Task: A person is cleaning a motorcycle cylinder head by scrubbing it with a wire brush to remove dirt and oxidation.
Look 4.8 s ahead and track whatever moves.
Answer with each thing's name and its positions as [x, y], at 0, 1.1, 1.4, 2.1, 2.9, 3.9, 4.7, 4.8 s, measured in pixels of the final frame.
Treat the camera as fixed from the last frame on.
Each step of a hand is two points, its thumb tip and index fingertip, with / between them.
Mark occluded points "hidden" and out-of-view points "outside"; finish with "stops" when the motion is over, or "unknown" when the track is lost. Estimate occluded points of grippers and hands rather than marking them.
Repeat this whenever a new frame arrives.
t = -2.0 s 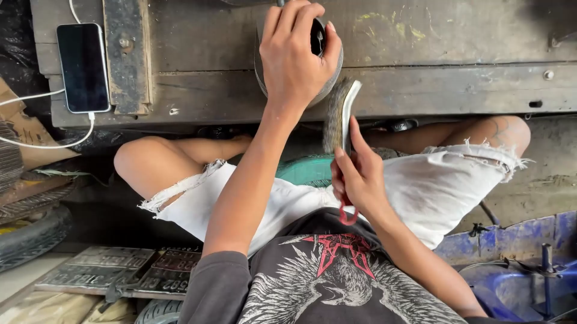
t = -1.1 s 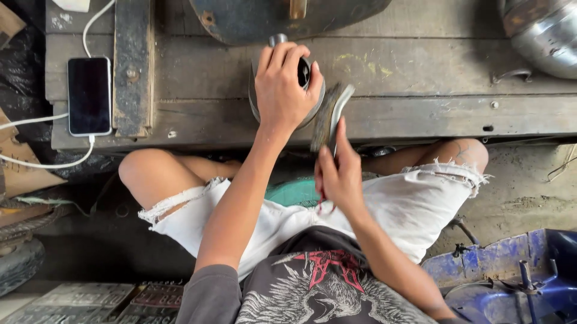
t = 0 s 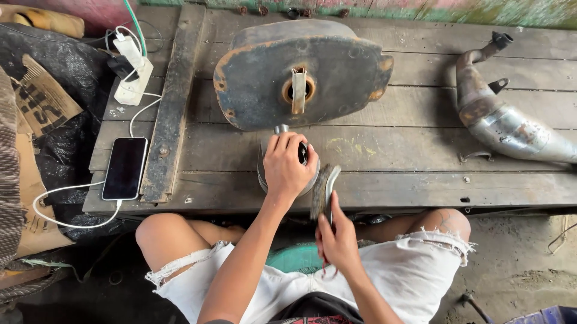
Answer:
wire brush with red handle: [325, 205] [328, 191] [326, 199] [328, 193] [329, 191] [333, 178] [328, 198] [331, 178]
grey metal finned engine cylinder: [288, 162] [289, 161] [286, 162] [290, 162] [302, 160] [306, 158] [301, 156] [302, 156]
left hand: [307, 147]/[304, 146] [307, 146]/[306, 145] [306, 148]/[304, 146] [306, 146]/[306, 146] [315, 149]/[314, 148] [318, 152]/[318, 152] [312, 148]/[312, 148] [312, 147]/[313, 147]
right hand: [323, 217]/[332, 195] [324, 198]/[333, 177] [323, 209]/[330, 188] [324, 206]/[333, 183] [327, 201]/[334, 179] [329, 190]/[338, 169] [324, 211]/[333, 185] [328, 193]/[335, 165]

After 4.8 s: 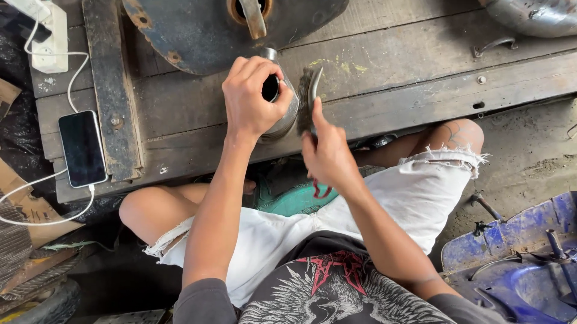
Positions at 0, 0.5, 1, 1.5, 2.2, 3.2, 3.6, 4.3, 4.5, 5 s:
wire brush with red handle: [310, 115] [313, 117] [310, 142] [309, 146] [311, 112] [308, 147] [328, 107] [329, 154] [319, 148] [311, 133]
left hand: [279, 82]/[279, 82] [278, 81]/[278, 81] [279, 82]/[277, 84] [278, 82]/[276, 84] [278, 81]/[276, 81] [277, 81]/[277, 81] [275, 79]/[277, 79] [270, 79]/[259, 76] [280, 85]/[264, 68] [273, 86]/[267, 73]
right hand: [308, 135]/[313, 98] [313, 144]/[315, 98] [308, 161]/[315, 126] [308, 164]/[316, 132] [308, 137]/[318, 93] [305, 171]/[312, 128] [322, 118]/[327, 85] [336, 165]/[332, 144] [334, 161]/[324, 136] [318, 152]/[315, 122]

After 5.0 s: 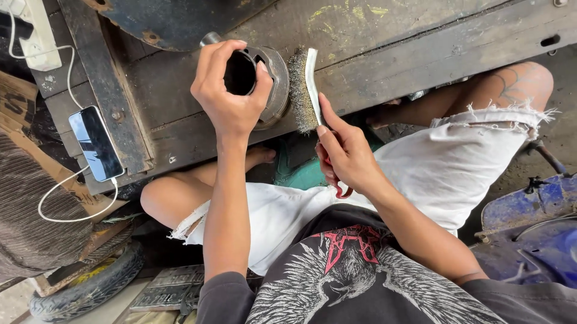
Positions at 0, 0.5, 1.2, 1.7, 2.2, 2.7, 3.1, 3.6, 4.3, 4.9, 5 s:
wire brush with red handle: [313, 108] [312, 113] [322, 129] [309, 79] [309, 91] [308, 123] [306, 127] [305, 120] [305, 79] [302, 67] [307, 88]
right hand: [321, 131]/[318, 93] [324, 138]/[321, 99] [331, 148]/[329, 111] [318, 106]/[317, 64] [315, 118]/[319, 77] [312, 151]/[317, 111] [309, 156]/[316, 114] [306, 144]/[315, 103] [311, 102]/[312, 60] [312, 92]/[311, 47] [316, 118]/[316, 73]

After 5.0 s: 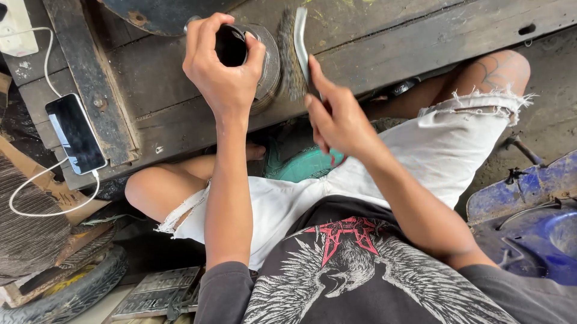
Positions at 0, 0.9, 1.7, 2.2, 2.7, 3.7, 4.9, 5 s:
wire brush with red handle: [300, 70] [297, 59] [297, 41] [311, 121] [305, 83] [298, 50] [301, 119] [302, 103]
right hand: [310, 101]/[309, 56] [304, 82]/[307, 41] [309, 68]/[306, 28] [318, 147]/[319, 106] [311, 111]/[311, 69] [309, 78]/[307, 33] [302, 144]/[312, 105] [303, 125]/[314, 88]

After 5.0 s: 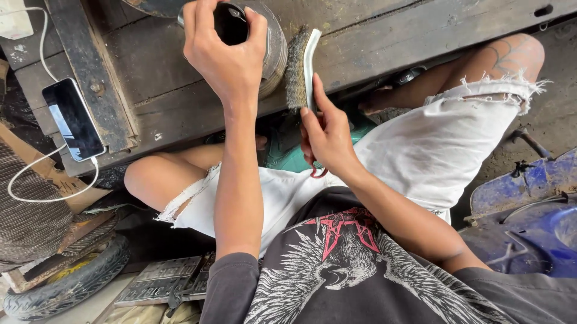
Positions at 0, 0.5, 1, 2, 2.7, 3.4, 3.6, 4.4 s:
wire brush with red handle: [305, 88] [310, 94] [305, 98] [306, 100] [308, 97] [306, 100] [305, 104] [317, 89]
left hand: [243, 13]/[228, 4] [241, 12]/[226, 5] [239, 10]/outside [240, 9]/outside [244, 5]/outside [350, 184]/[341, 184] [357, 189]/[345, 189] [354, 189]/[345, 187]
right hand: [305, 111]/[317, 73] [311, 121]/[320, 79] [308, 125]/[314, 84] [310, 130]/[314, 87] [315, 125]/[318, 83] [319, 129]/[314, 88] [317, 135]/[312, 94] [331, 116]/[325, 77]

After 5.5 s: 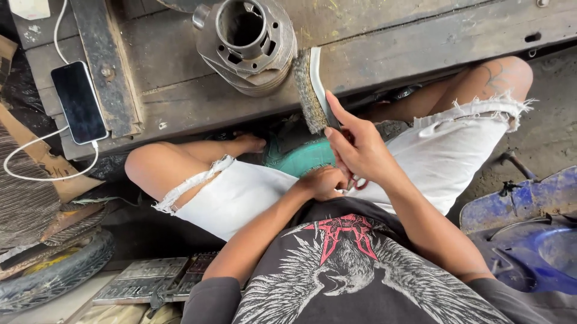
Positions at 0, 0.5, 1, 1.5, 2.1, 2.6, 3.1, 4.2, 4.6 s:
wire brush with red handle: [318, 103] [318, 99] [318, 104] [316, 104] [320, 99] [317, 98] [317, 99] [318, 94] [318, 92]
left hand: [345, 196]/[344, 191] [339, 179]/[329, 171] [343, 182]/[332, 180] [346, 183]/[337, 178] [345, 186]/[343, 182] [343, 193]/[340, 190] [349, 172]/[333, 168] [261, 105]/[267, 101] [274, 8]/outside
right hand: [332, 133]/[326, 96] [330, 123]/[327, 87] [334, 132]/[326, 97] [335, 131]/[328, 99] [342, 126]/[331, 92] [334, 125]/[326, 88] [335, 127]/[327, 90] [337, 124]/[328, 87] [332, 117]/[327, 80]

